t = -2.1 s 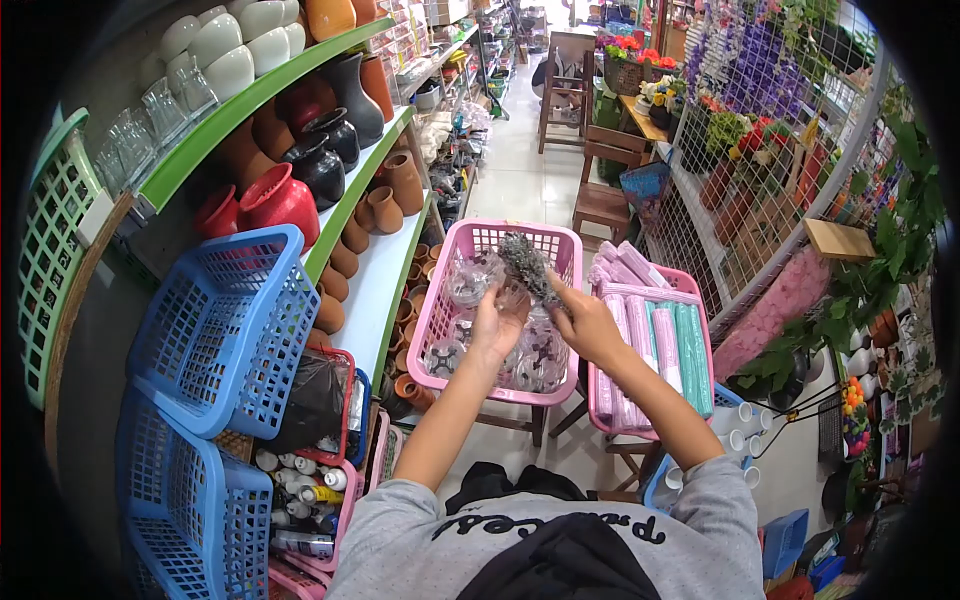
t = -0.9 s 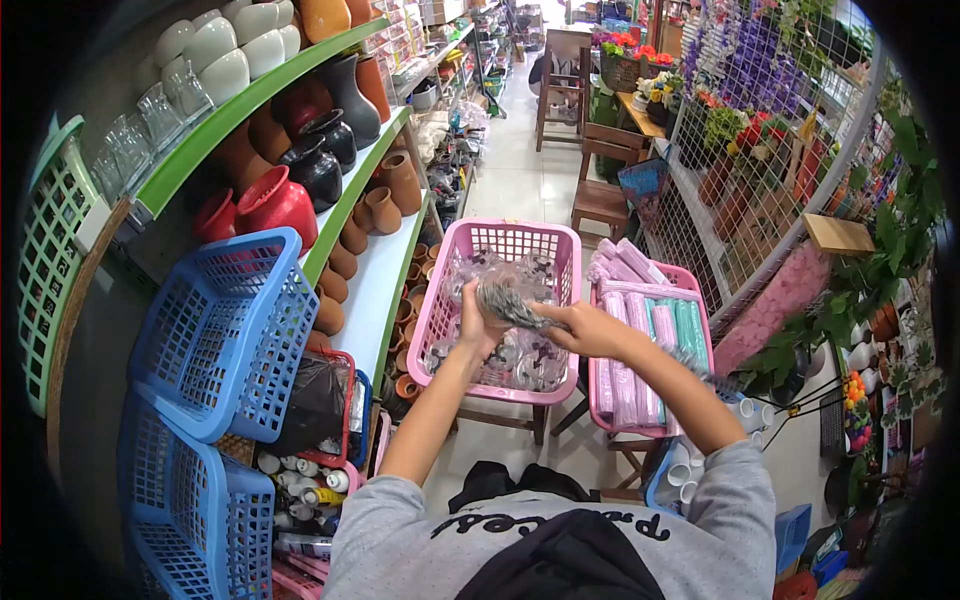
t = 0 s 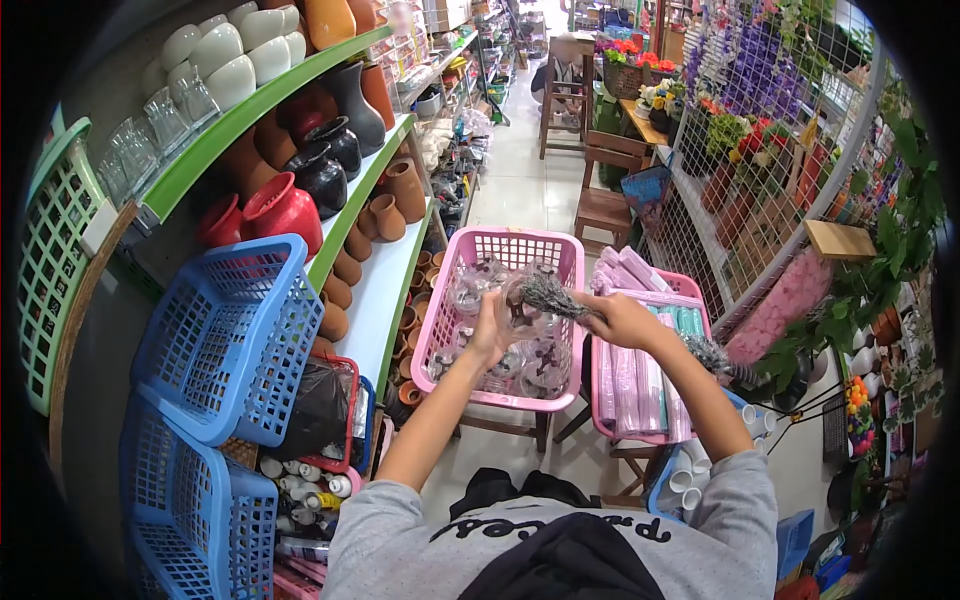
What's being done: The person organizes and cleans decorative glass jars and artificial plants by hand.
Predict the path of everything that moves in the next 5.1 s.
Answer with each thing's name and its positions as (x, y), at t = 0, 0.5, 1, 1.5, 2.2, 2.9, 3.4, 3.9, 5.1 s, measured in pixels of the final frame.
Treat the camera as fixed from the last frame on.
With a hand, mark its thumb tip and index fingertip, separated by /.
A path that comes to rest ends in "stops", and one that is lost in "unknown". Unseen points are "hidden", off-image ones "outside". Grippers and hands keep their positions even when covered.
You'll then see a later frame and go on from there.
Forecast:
grey fluffy duster: (615, 321) (578, 325) (575, 347) (607, 328) (590, 328) (652, 334) stops
clear round jar with black ornament: (519, 307) (515, 305) (503, 303) (518, 312) (508, 315) (537, 314) (542, 311) (514, 325) (507, 320)
clear round jar with black ornament: (523, 300) (519, 298) (507, 296) (522, 305) (510, 307) (541, 307) (546, 304) (521, 316) (574, 310)
left hand: (495, 284)/(531, 283) (486, 278)/(523, 272) (477, 279)/(515, 273) (491, 290)/(532, 291) (479, 295)/(516, 291) (516, 288)/(541, 290) (547, 298)/(532, 279) (535, 350)/(501, 289) (526, 350)/(486, 295)
right hand: (581, 319)/(561, 288) (556, 334)/(539, 299) (563, 353)/(544, 322) (580, 329)/(562, 297) (577, 330)/(565, 296) (629, 315)/(619, 282) (581, 300)/(591, 279) (524, 307)/(519, 299) (568, 346)/(587, 274)

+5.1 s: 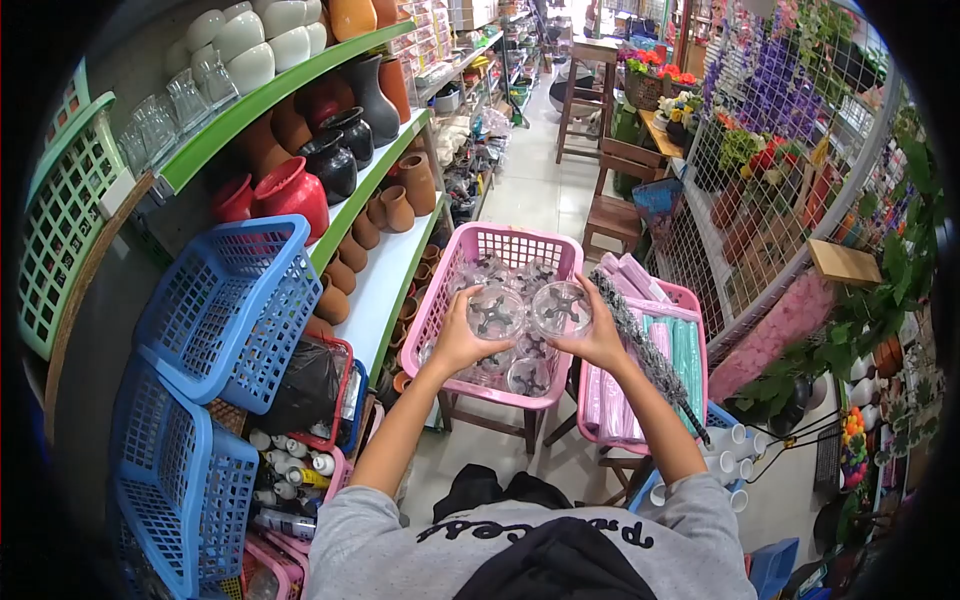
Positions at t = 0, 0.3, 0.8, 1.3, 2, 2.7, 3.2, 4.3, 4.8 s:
clear round jar with black ornament: (495, 313) (498, 322) (430, 435) outside hidden hidden hidden hidden hidden
clear round jar with black ornament: (561, 309) (559, 311) (511, 391) (419, 555) outside hidden hidden (127, 537) (127, 537)
left hand: (511, 344)/(477, 288) (518, 353)/(480, 294) (463, 457)/(404, 398) outside/(321, 595) unknown
right hand: (553, 343)/(578, 274) (553, 345)/(572, 272) (509, 446)/(520, 356) outside/(398, 554) outside unknown

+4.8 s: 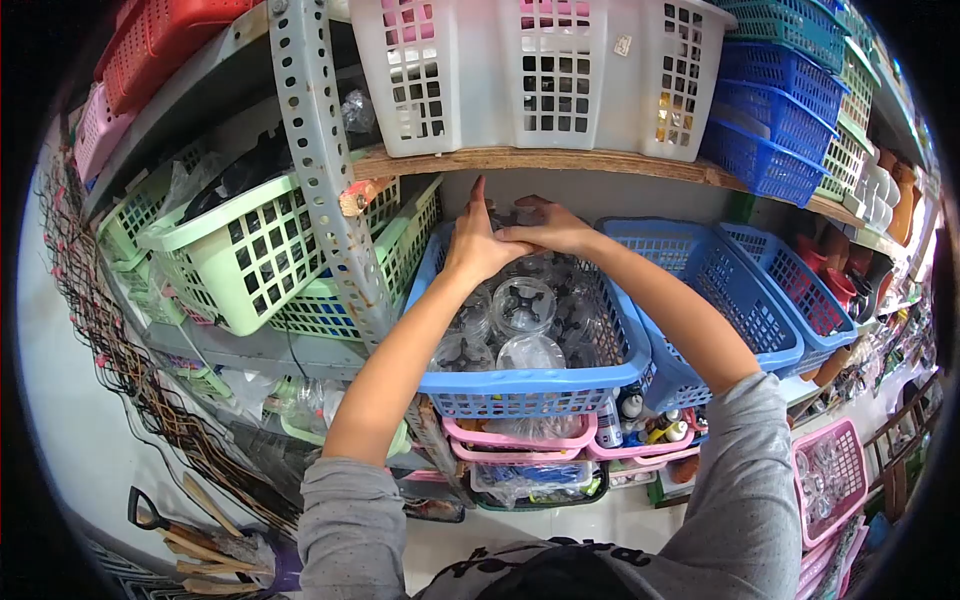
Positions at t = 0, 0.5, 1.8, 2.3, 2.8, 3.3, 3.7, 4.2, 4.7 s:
clear round jar with black ornament: (501, 228) (464, 250) (462, 255) (462, 255) hidden hidden hidden hidden hidden
left hand: (535, 249)/(474, 177) (500, 275)/(466, 243) (503, 321)/(488, 276) (499, 532)/(499, 517) (462, 598)/(463, 595) (544, 534)/(541, 532) (535, 558)/(524, 556) (677, 532)/(677, 528) (813, 453)/(822, 438)
right hand: (503, 238)/(521, 208) (496, 255)/(536, 215) (530, 334)/(530, 285) (557, 551)/(563, 535) outside outside outside outside (804, 475)/(818, 452)

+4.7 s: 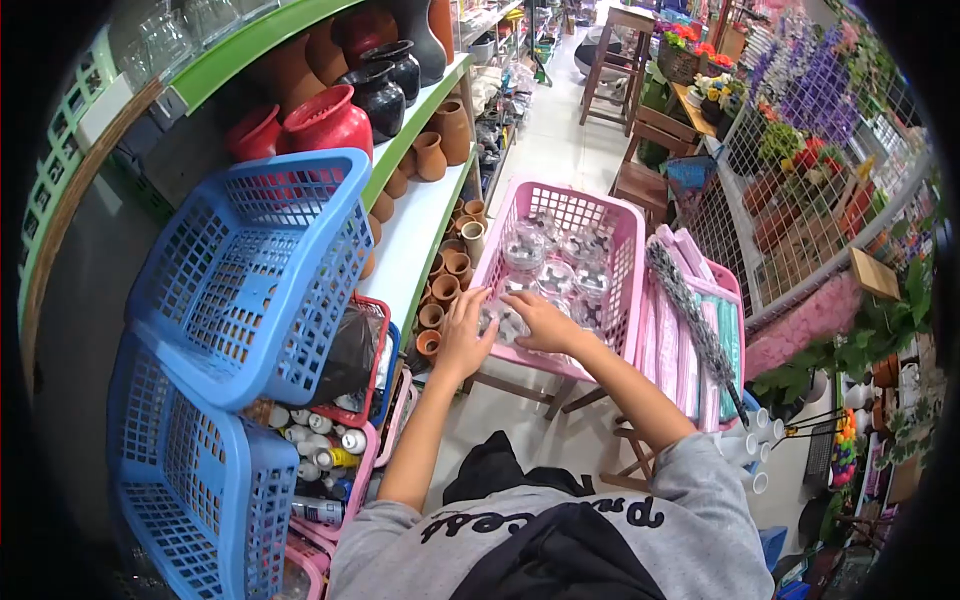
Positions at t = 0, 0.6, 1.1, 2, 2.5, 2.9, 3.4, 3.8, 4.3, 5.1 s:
grey fluffy duster: (698, 324) (698, 324) (698, 324) (698, 324) (698, 324) (698, 324) (698, 324) (696, 330) (691, 272) (603, 284)
clear round jar with black ornament: (499, 322) (503, 328) (505, 315) (520, 297) (537, 279) (535, 291) (611, 285) (642, 287) (598, 266) (549, 246)
clear round jar with black ornament: (502, 316) (504, 321) (509, 302) (566, 271) (593, 272) (600, 275) (619, 277) (648, 279) (603, 258) (555, 235)
left hand: (493, 320)/(486, 291) (496, 309)/(478, 276) (491, 303)/(479, 278) (535, 322)/(516, 281) (523, 273)/(518, 267) (528, 278)/(523, 289) (602, 247)/(637, 258) (636, 247)/(667, 264) (581, 231)/(612, 240) (544, 237)/(555, 227)
right hand: (517, 334)/(505, 295) (516, 350)/(489, 297) (514, 331)/(513, 278) (558, 287)/(578, 256) (584, 293)/(609, 253) (592, 300)/(619, 254) (611, 299)/(649, 255) (692, 325)/(701, 303) (692, 273)/(700, 257) (623, 283)/(615, 245)

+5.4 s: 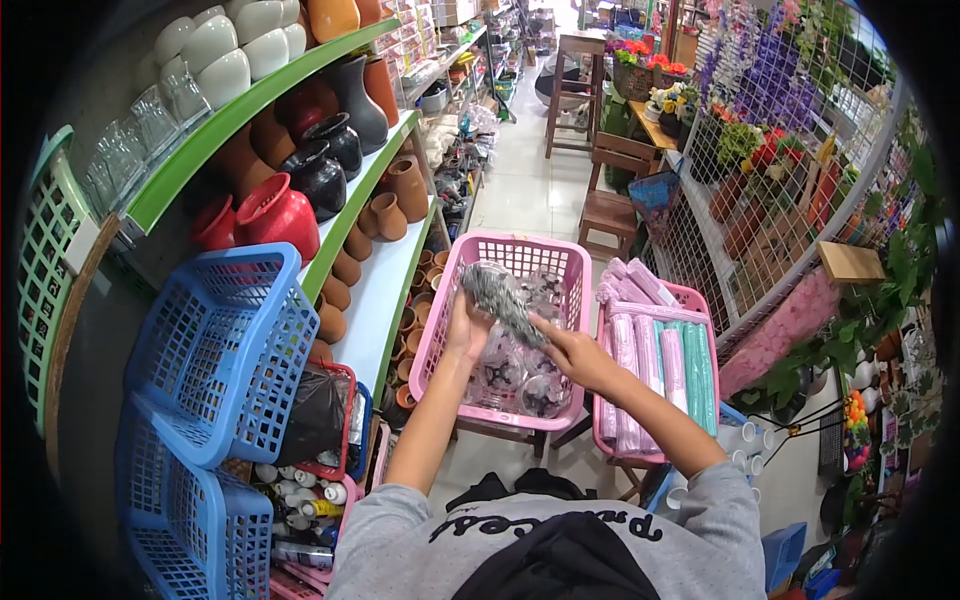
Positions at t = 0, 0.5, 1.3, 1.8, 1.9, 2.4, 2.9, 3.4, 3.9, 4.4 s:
grey fluffy duster: (543, 337) (585, 328) (554, 343) (544, 324) (544, 323) (541, 327) (550, 324) (565, 317) (569, 322) (572, 339)
clear round jar with black ornament: (487, 297) (500, 312) (488, 305) (482, 296) (488, 298) stops
clear round jar with black ornament: (489, 286) (502, 301) (493, 295) (487, 288) (493, 290) (490, 290) (495, 297) (496, 294) (494, 301) (487, 293)
left hand: (460, 282)/(485, 274) (487, 296)/(492, 287) (506, 310)/(499, 294) (496, 301)/(481, 279) (503, 301)/(488, 278) (507, 298)/(489, 277) (507, 311)/(498, 291) (505, 311)/(490, 291) (504, 314)/(488, 299) (471, 289)/(482, 286)
right hand: (548, 346)/(536, 311) (583, 334)/(572, 301) (556, 354)/(542, 317) (537, 332)/(537, 300) (532, 326)/(540, 299) (527, 328)/(535, 308) (536, 325)/(540, 306) (547, 316)/(553, 303) (547, 321)/(553, 306) (555, 340)/(558, 320)

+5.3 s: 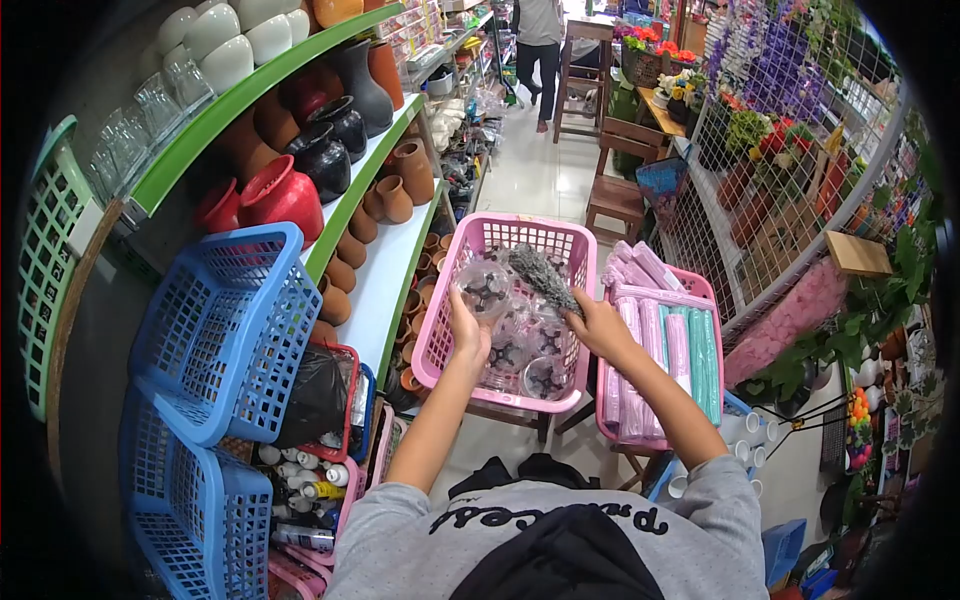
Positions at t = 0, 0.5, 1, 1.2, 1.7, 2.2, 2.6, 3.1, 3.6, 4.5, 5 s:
grey fluffy duster: (581, 313) (570, 332) (579, 335) (583, 343) (603, 353) (577, 400) (572, 401) (561, 410) (579, 397) (640, 351) (609, 337)
clear round jar with black ornament: (483, 292) (505, 314) (511, 314) (502, 316) (481, 342) (474, 365) (476, 361) (470, 362) (470, 358) (552, 370) (547, 366)
clear round jar with black ornament: (485, 283) (509, 306) (515, 305) (504, 307) (483, 333) (477, 357) (479, 353) (473, 353) (473, 348) (556, 363) (551, 358)
left hand: (452, 281)/(473, 275) (485, 297)/(507, 291) (480, 291)/(524, 295) (465, 298)/(513, 297) (442, 325)/(485, 323) (436, 347)/(485, 349) (437, 346)/(487, 345) (431, 343)/(490, 340) (430, 343)/(482, 344) (557, 396)/(552, 339) (557, 381)/(540, 325)
right hand: (564, 315)/(570, 297) (548, 322)/(554, 301) (558, 326)/(564, 305) (566, 338)/(571, 320) (559, 366)/(562, 348) (532, 396)/(540, 375) (530, 398)/(537, 377) (533, 417)/(539, 390) (544, 395)/(552, 369) (627, 341)/(632, 329) (592, 333)/(598, 321)

